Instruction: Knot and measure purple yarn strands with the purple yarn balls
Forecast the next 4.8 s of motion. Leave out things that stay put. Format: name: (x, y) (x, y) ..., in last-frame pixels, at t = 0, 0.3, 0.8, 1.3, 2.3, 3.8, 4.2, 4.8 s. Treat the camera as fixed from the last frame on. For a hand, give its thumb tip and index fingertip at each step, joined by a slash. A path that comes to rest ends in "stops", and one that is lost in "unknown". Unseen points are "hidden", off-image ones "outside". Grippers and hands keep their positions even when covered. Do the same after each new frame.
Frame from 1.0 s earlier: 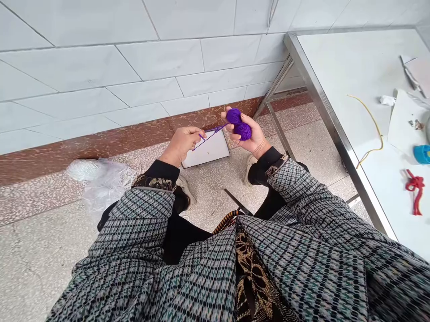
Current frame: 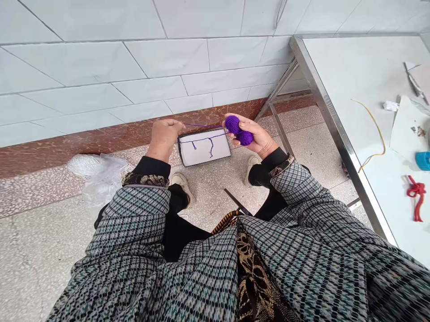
purple yarn ball: (232, 124) (219, 136) (218, 143) (222, 178) (209, 154) (252, 113) (253, 114) (233, 133)
purple yarn ball: (245, 138) (235, 144) (237, 144) (236, 151) (247, 151) (258, 131) (257, 131) (247, 145)
left hand: (187, 126)/(186, 131) (210, 136)/(215, 124) (210, 135)/(217, 131) unknown
right hand: (231, 120)/(223, 116) (216, 130)/(218, 135) (217, 131)/(224, 138) (229, 141)/(228, 144) (240, 144)/(235, 141) (247, 104)/(239, 117) (249, 105)/(243, 113) (230, 128)/(233, 133)

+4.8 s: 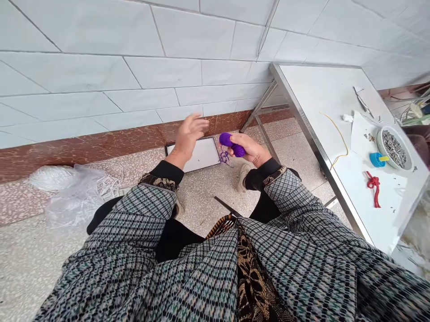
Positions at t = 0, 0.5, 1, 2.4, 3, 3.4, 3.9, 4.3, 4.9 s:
purple yarn ball: (226, 140) (229, 133) (220, 144) (209, 160) (208, 159) (215, 152) (207, 160) (216, 147) (218, 155)
purple yarn ball: (238, 150) (240, 144) (233, 152) (217, 162) (216, 162) (224, 161) (220, 164) (226, 155) (227, 161)
left hand: (206, 135)/(203, 123) (214, 149)/(214, 147) (196, 121)/(196, 140) (215, 167)/(215, 183) (214, 167)/(212, 183) (210, 151)/(205, 154) (210, 150)/(208, 152) (214, 153)/(214, 156) (209, 152)/(212, 154)
right hand: (222, 135)/(224, 141) (229, 129)/(226, 132) (219, 140)/(214, 143) (207, 167)/(205, 162) (205, 166)/(203, 158) (215, 154)/(210, 151) (208, 163)/(203, 146) (212, 144)/(216, 145) (217, 154)/(212, 155)

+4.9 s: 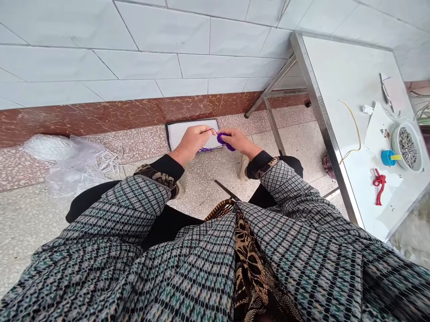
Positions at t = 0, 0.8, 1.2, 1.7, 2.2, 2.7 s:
purple yarn ball: (222, 138) (219, 147) (219, 147) (217, 141) (224, 126) (217, 140)
purple yarn ball: (230, 146) (230, 151) (230, 150) (230, 148) (235, 137) (230, 145)
left hand: (213, 134)/(215, 136) (209, 135)/(210, 140) (206, 137)/(206, 143) (210, 134)/(210, 139) (200, 130)/(198, 124) (219, 148)/(224, 134)
right hand: (220, 137)/(216, 137) (217, 147)/(209, 145) (219, 151)/(212, 145) (215, 140)/(213, 137) (222, 118)/(221, 125) (209, 133)/(216, 140)

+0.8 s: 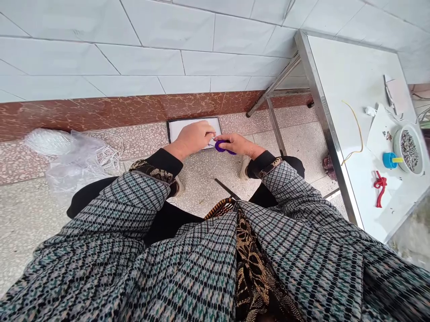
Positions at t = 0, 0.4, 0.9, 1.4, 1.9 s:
purple yarn ball: (220, 146) (220, 145) (219, 140) (226, 125) (219, 139)
purple yarn ball: (231, 150) (231, 149) (231, 147) (237, 136) (231, 144)
left hand: (210, 133)/(212, 138) (208, 136)/(208, 141) (212, 132)/(211, 137) (201, 129)/(200, 122) (220, 146)/(225, 132)
right hand: (218, 146)/(210, 143) (220, 150)/(214, 143) (216, 138)/(215, 136) (224, 117)/(223, 124) (211, 131)/(218, 138)

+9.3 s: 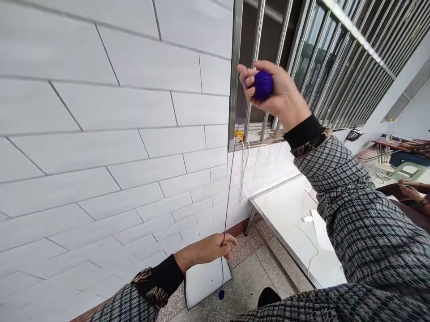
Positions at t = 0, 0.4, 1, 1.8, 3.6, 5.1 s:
purple yarn ball: (221, 294) hidden hidden hidden hidden (236, 254)
purple yarn ball: (262, 86) (224, 12) hidden outside hidden (207, 124)
left hand: (238, 250)/(238, 249) (197, 79)/(206, 14) unknown
right hand: (252, 63)/(241, 64) outside outside outside unknown

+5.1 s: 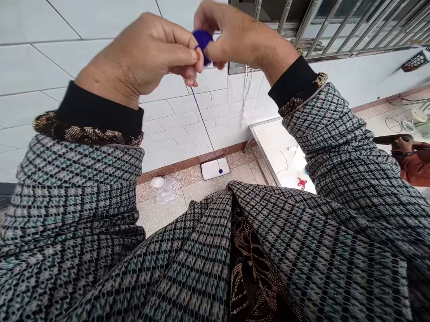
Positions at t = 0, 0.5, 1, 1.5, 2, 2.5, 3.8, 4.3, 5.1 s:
purple yarn ball: (202, 47) (211, 51) (231, 129) (232, 139) (228, 132) (227, 152) (222, 114) (237, 105) (232, 133)
left hand: (202, 64)/(201, 70) (211, 89)/(209, 96) (223, 123)/(213, 130) (224, 142)/(220, 146) (230, 147)/(229, 152) (222, 149)/(219, 152) unknown
right hand: (194, 38)/(194, 28) (221, 37)/(209, 35) (226, 113)/(226, 110) (235, 145)/(230, 136) (228, 138)/(224, 128) (228, 156)/(226, 149) (215, 117)/(226, 112) (233, 103)/(236, 105) (233, 131)/(228, 131)

